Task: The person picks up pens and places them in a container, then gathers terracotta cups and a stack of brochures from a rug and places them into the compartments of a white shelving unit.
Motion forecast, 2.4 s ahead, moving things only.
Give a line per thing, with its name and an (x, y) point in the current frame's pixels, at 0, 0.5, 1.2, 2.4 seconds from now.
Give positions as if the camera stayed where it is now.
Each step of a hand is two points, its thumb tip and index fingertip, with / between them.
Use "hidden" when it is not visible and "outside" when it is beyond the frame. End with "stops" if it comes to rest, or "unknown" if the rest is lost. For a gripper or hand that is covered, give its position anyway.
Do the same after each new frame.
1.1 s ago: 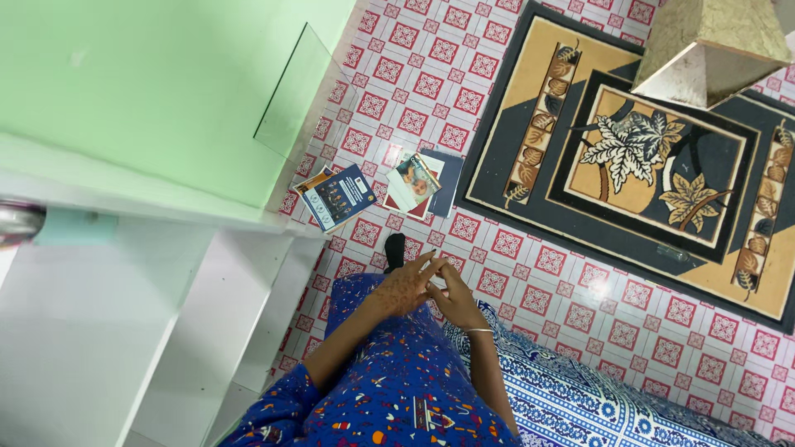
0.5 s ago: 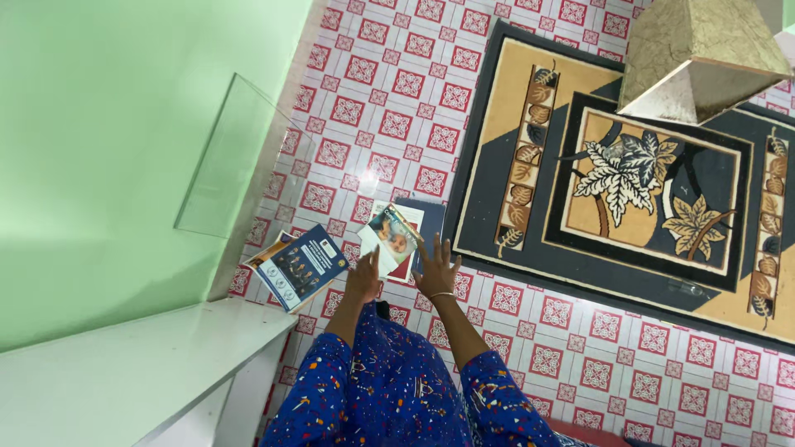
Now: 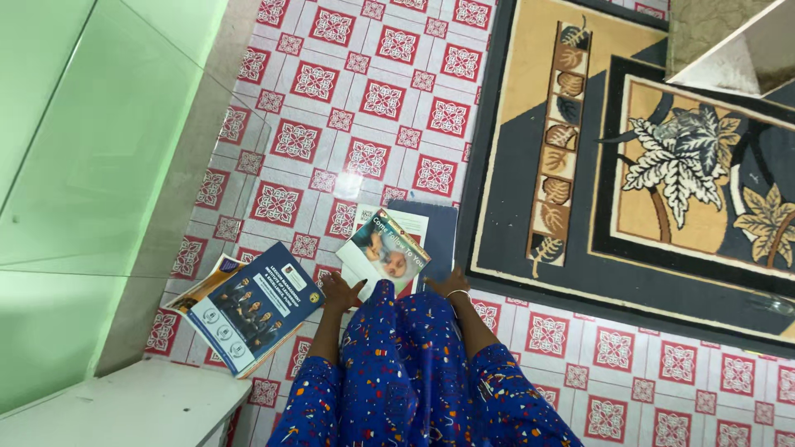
stack of brochures with portrait cover on top: (397, 250) (393, 254) (382, 362) hidden
left hand: (372, 275)/(333, 261) (365, 268)/(350, 271) outside unknown
right hand: (420, 277)/(456, 255) (411, 279)/(422, 271) outside unknown

